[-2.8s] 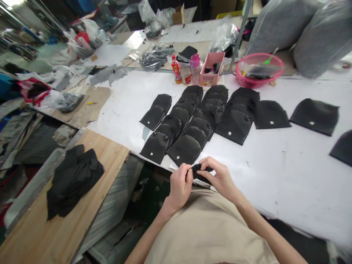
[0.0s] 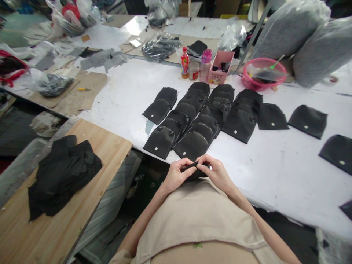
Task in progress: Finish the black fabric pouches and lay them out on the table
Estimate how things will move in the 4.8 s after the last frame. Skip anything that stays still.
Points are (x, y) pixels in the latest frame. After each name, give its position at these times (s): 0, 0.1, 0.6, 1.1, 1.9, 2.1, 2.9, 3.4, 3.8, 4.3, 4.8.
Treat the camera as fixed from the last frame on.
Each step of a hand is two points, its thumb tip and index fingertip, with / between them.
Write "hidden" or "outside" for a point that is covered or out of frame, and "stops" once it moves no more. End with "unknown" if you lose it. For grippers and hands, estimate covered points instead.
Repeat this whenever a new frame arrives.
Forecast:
black fabric pouch: (196, 173) (196, 174) (194, 176) (187, 168) (188, 169) (188, 169) (188, 168) (186, 170) (185, 169) (186, 168) (189, 168)
left hand: (196, 169)/(195, 169) (196, 169)/(195, 170) (198, 170)/(191, 174) (179, 161)/(175, 166) (178, 160)/(175, 167) (178, 160)/(175, 166) (180, 159)/(180, 162) (179, 161)/(175, 165) (174, 160)/(168, 166) (174, 160)/(168, 165) (178, 161)/(179, 159)
right hand: (198, 165)/(199, 167) (198, 165)/(199, 167) (196, 166)/(198, 169) (206, 164)/(207, 163) (200, 163)/(204, 162) (200, 162)/(205, 159) (197, 160)/(200, 162) (199, 161)/(201, 162) (200, 162)/(202, 165) (201, 160)/(205, 163) (196, 160)/(201, 163)

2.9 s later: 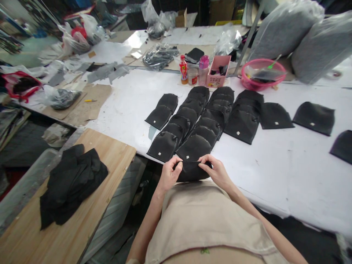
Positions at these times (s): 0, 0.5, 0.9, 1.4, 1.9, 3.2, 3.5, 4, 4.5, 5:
left hand: (182, 163)/(183, 166) (182, 165)/(178, 170) (177, 164)/(172, 170) (177, 164)/(172, 170) (181, 165)/(182, 164) (194, 166)/(191, 169) stops
right hand: (200, 163)/(203, 165) (201, 164)/(204, 166) (203, 165)/(205, 168) (204, 163)/(208, 167) (199, 163)/(204, 166) (196, 169)/(198, 174) (195, 169)/(197, 171) (197, 168)/(196, 162) (198, 167)/(195, 165) (196, 172)/(196, 170)

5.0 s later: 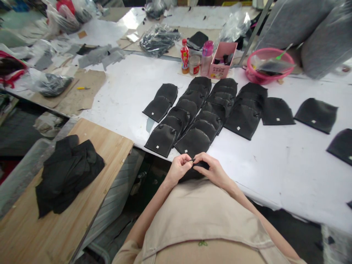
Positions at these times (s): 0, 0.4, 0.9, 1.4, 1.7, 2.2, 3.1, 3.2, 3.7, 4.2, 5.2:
black fabric pouch: (194, 171) (194, 172) (193, 169) (193, 171) (193, 171) (195, 173) (190, 164) (190, 164) (188, 167) (188, 168) (191, 167)
left hand: (193, 163)/(190, 164) (196, 164)/(192, 164) (193, 160)/(189, 162) (193, 163)/(191, 166) (193, 164)/(191, 166) (195, 167)/(191, 169) (177, 153)/(174, 160) (178, 154)/(174, 160) (180, 156)/(176, 162) (182, 158)/(178, 164) (187, 159)/(184, 164)
right hand: (195, 167)/(195, 165) (197, 162)/(198, 162) (199, 165)/(200, 159) (196, 165)/(197, 162) (196, 165)/(197, 163) (196, 164)/(199, 167) (204, 161)/(205, 155) (202, 161)/(203, 156) (198, 163)/(201, 159) (200, 164)/(202, 165) (197, 163)/(198, 159)

